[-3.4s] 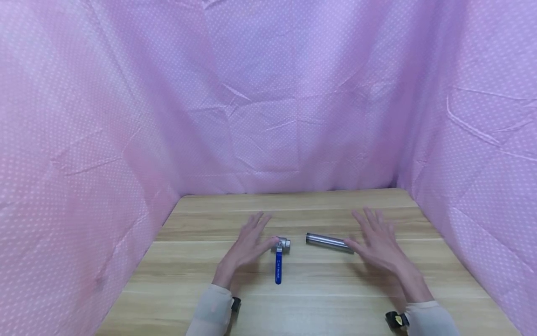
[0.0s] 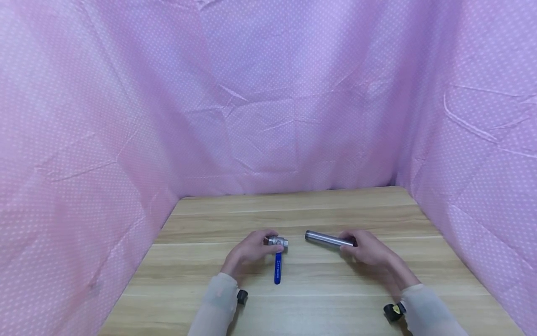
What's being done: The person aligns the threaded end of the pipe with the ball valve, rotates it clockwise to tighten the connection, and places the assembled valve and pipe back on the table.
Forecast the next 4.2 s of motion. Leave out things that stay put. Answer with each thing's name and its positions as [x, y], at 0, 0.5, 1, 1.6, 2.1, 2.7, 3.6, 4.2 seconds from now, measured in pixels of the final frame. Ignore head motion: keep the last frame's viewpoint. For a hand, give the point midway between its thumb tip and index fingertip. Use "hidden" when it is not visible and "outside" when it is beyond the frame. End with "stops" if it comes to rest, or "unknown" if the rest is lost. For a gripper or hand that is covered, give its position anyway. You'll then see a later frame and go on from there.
steel ball valve with blue handle: [279, 244] [279, 239] [281, 229] [278, 223] [280, 225] [283, 226] stops
threaded steel pipe: [330, 241] [331, 234] [331, 221] [329, 218] [329, 221] [327, 225] stops
left hand: [280, 246] [280, 240] [281, 229] [278, 223] [279, 225] [283, 227] stops
right hand: [338, 248] [341, 235] [345, 225] [345, 221] [345, 225] [344, 227] stops

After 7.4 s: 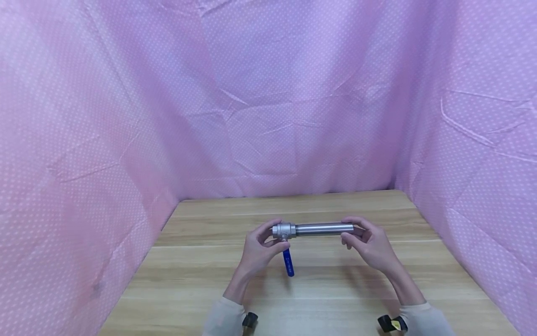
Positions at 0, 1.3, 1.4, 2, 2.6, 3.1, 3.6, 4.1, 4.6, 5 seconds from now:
steel ball valve with blue handle: [284, 232] [281, 226] [281, 225] [283, 214] stops
threaded steel pipe: [324, 229] [322, 222] [322, 220] [325, 210] stops
left hand: [284, 235] [281, 228] [281, 226] [283, 217] stops
right hand: [342, 231] [340, 224] [341, 222] [343, 212] [341, 210] [342, 209] [343, 212] stops

